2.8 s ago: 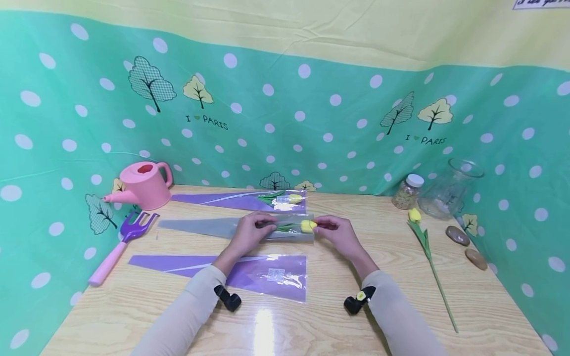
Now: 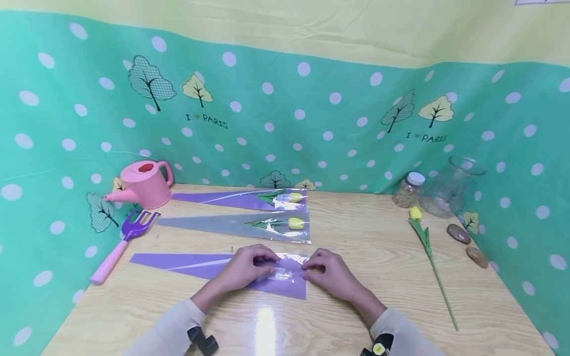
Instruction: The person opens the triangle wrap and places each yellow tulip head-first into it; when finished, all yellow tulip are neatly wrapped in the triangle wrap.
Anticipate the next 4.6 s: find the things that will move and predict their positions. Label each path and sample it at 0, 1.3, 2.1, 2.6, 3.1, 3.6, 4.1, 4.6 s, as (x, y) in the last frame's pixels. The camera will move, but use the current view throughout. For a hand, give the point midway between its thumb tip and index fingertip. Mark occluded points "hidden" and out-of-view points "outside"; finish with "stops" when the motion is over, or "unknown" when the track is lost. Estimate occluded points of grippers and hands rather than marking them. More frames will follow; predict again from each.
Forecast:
yellow tulip: (431, 257) (431, 257) (431, 257) (431, 257) (434, 260) (421, 240) (420, 224) (408, 233)
right hand: (299, 275) (304, 258) (409, 241) (441, 266) (438, 264) (419, 250) (406, 230) (388, 236)

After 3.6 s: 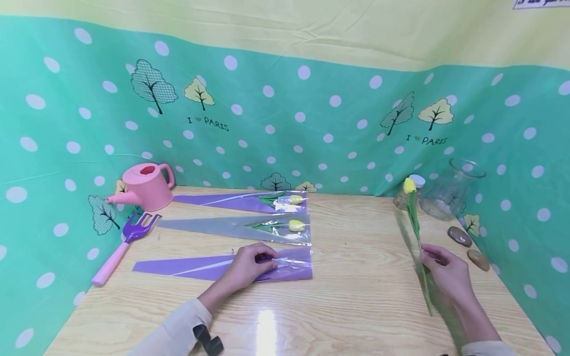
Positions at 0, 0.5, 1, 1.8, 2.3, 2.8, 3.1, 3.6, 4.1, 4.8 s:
yellow tulip: (419, 238) (415, 221) (405, 232) (364, 246) (347, 249) (341, 265) (342, 267) (341, 267) (338, 261) (333, 255)
right hand: (420, 252) (407, 232) (388, 237) (344, 252) (328, 254) (338, 253) (364, 255) (376, 262) (368, 254) (361, 246)

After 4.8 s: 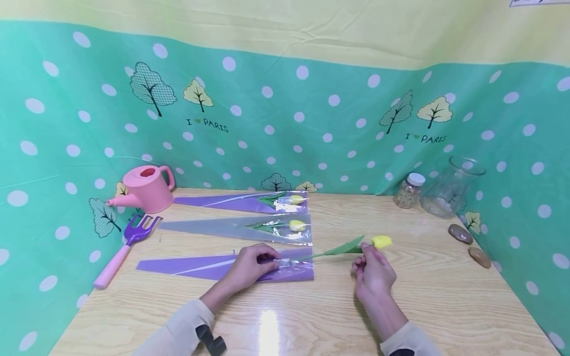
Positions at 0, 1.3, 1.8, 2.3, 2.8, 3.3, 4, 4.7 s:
yellow tulip: (330, 253) (308, 255) (303, 255) (300, 257) (299, 257) (298, 257) (289, 257) (282, 257)
right hand: (362, 245) (334, 247) (327, 250) (352, 240) (346, 245) (342, 252) (323, 257) (309, 258)

